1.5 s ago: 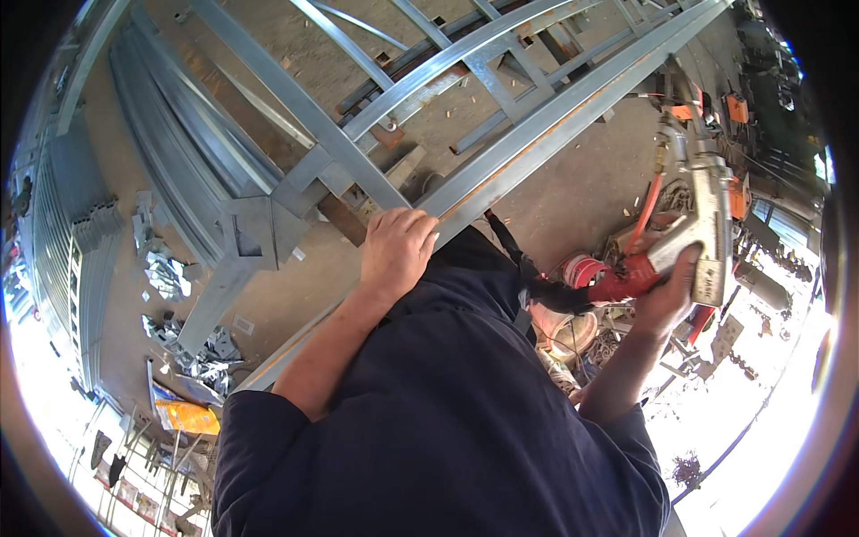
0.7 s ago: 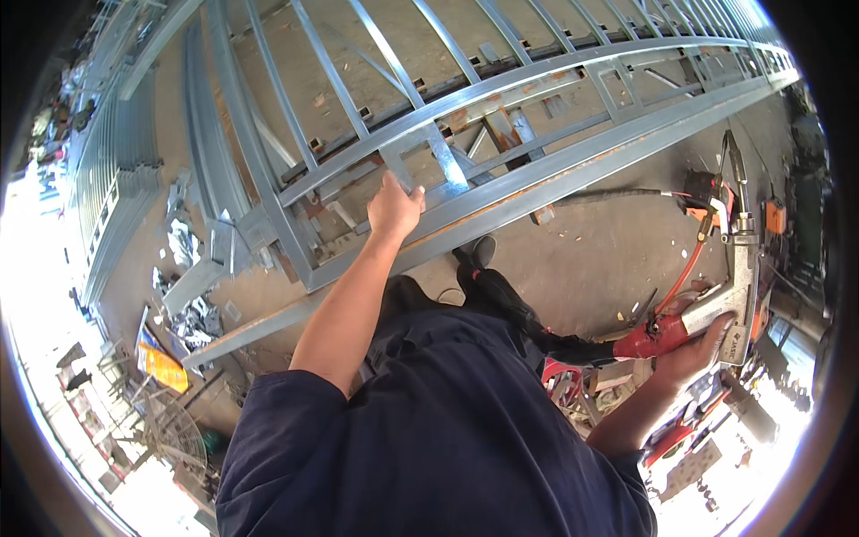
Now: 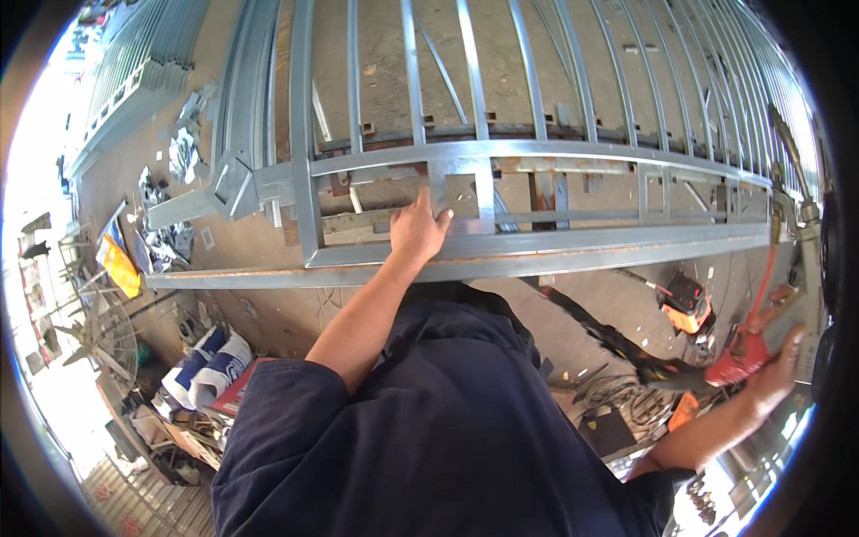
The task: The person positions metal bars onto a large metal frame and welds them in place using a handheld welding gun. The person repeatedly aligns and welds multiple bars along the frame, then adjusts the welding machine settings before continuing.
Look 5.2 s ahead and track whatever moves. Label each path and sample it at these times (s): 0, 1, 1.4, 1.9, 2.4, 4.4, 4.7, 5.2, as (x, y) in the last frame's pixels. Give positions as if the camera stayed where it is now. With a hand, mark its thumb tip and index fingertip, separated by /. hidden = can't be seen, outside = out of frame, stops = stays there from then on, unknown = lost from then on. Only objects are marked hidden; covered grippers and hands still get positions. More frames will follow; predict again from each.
handheld welding gun with cable: (805, 289) (411, 85) (414, 93) (416, 95) (419, 98) (432, 102) (443, 107) (509, 91)
left hand: (446, 213)/(423, 187) (370, 113)/(363, 119) (370, 113)/(363, 119) (370, 115)/(362, 120) (371, 116)/(364, 120) (370, 115)/(366, 120) (369, 116)/(363, 119) (360, 104)/(351, 115)
right hand: (801, 329)/(794, 289) (409, 87)/(429, 100) (411, 97)/(426, 110) (409, 97)/(427, 113) (412, 101)/(433, 115) (430, 106)/(436, 111) (439, 113)/(452, 117) (523, 82)/(522, 109)

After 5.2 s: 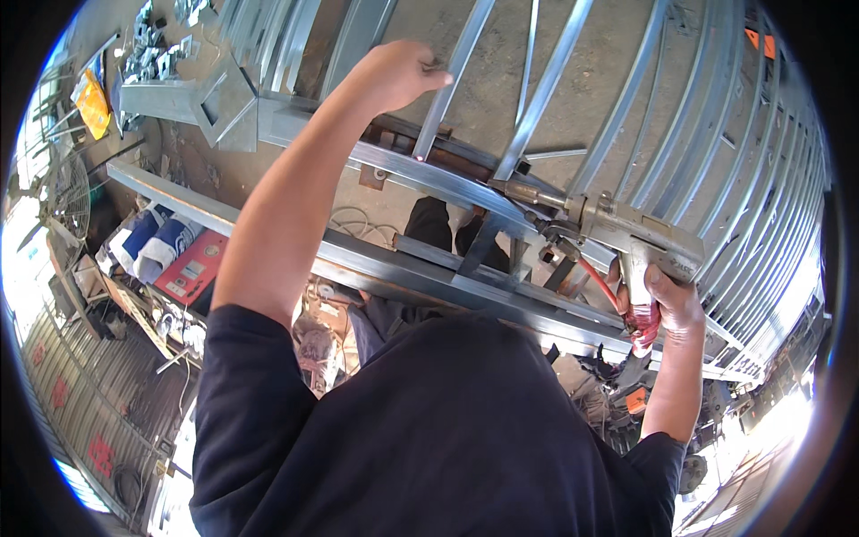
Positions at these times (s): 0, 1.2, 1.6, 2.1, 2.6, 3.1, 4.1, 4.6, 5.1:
handheld welding gun with cable: (631, 235) (616, 392) (614, 393) (607, 393) (621, 393) (625, 397) stops
left hand: (448, 73)/(426, 73) (580, 407)/(589, 396) (582, 421)/(602, 400) (591, 423)/(604, 417) (597, 416)/(610, 406) (610, 388)/(612, 382) (601, 365)/(600, 356) (598, 368)/(595, 356) (596, 375)/(594, 363)
right hand: (652, 273)/(623, 246) (631, 383)/(604, 361) (624, 383)/(600, 360) (617, 378)/(591, 357) (629, 383)/(610, 352) (630, 391)/(611, 359) (628, 400)/(606, 369) (625, 402)/(604, 372) (626, 406)/(604, 373)

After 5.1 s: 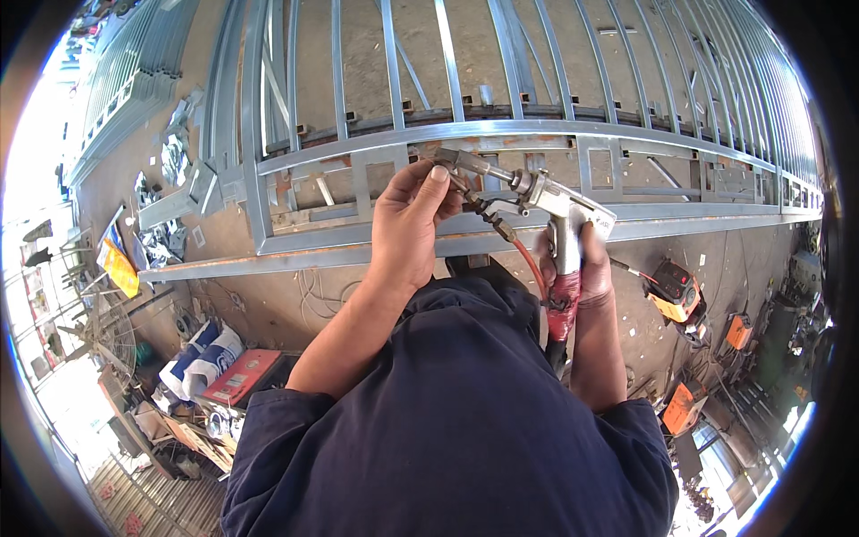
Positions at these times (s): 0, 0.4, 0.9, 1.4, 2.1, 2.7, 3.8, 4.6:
handheld welding gun with cable: (565, 208) (565, 208) (566, 209) (566, 214) (554, 216) (551, 212) (483, 207) (590, 191)
left hand: (440, 167)/(439, 166) (443, 165)/(442, 164) (439, 165)/(440, 165) (441, 169)/(440, 168) (429, 195)/(450, 157) (458, 201)/(470, 154) (374, 222)/(361, 213) (369, 225)/(357, 215)
right hand: (599, 226)/(547, 218) (600, 226)/(549, 218) (597, 227)/(546, 221) (597, 232)/(545, 224) (584, 225)/(529, 217) (583, 223)/(530, 212) (480, 234)/(482, 189) (577, 226)/(582, 190)

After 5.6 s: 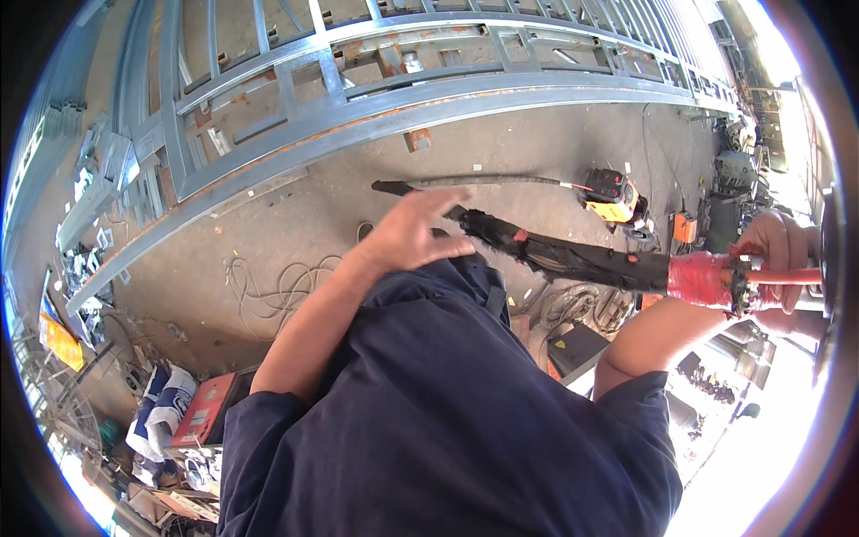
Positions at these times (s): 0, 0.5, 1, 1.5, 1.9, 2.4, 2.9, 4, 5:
handheld welding gun with cable: (821, 275) (822, 217) (797, 133) (776, 75) outside outside (425, 44) (430, 53) (421, 49)
left hand: (468, 248)/(468, 194) (515, 222)/(494, 200) (536, 173)/(509, 162) (566, 147)/(545, 127) (529, 111)/(530, 107) (428, 109)/(421, 98) (325, 128)/(307, 118) (326, 129)/(310, 129) (327, 128)/(311, 127)

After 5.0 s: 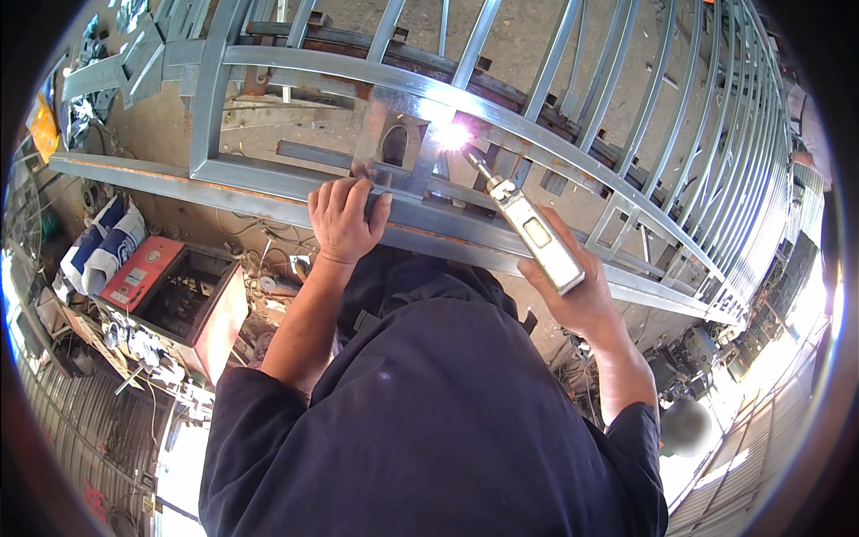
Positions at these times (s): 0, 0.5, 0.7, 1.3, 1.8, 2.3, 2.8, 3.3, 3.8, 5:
handheld welding gun with cable: (534, 234) (540, 229) (539, 229) (539, 230) (540, 233) (589, 239) (723, 0) outside outside (422, 3)
left hand: (387, 194)/(371, 183) (387, 195)/(371, 183) (385, 195)/(370, 182) (387, 195)/(373, 184) (388, 196)/(373, 186) (390, 195)/(375, 183) (335, 179)/(319, 166) (344, 187)/(324, 173) stops

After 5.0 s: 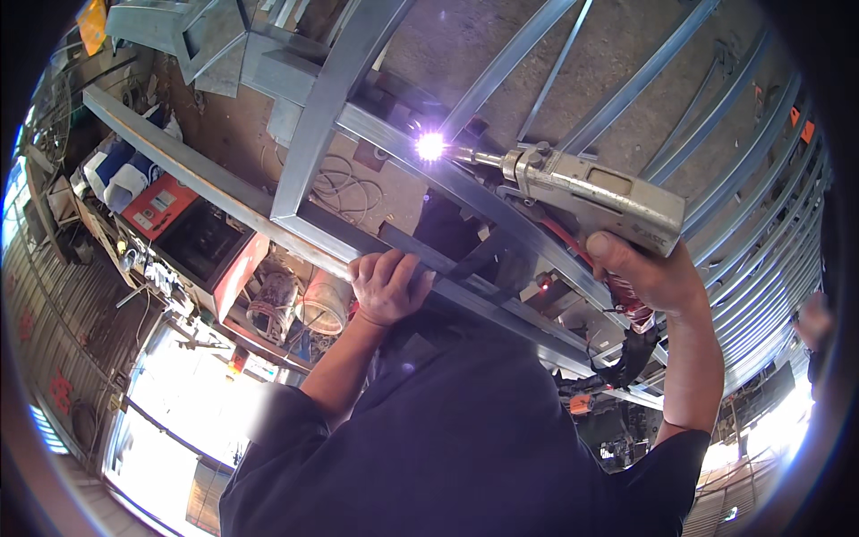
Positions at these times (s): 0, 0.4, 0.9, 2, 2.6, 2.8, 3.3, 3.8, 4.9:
handheld welding gun with cable: (597, 197) (598, 201) (601, 206) (609, 222) (605, 232) (604, 234) (603, 235) (604, 237) (659, 534)
right hand: (592, 245)/(583, 201) (589, 248)/(585, 205) (592, 254)/(582, 209) (595, 269)/(590, 228) (587, 286)/(588, 209) (587, 289)/(589, 208) (582, 288)/(587, 211) (583, 287)/(591, 230) outside/(680, 502)

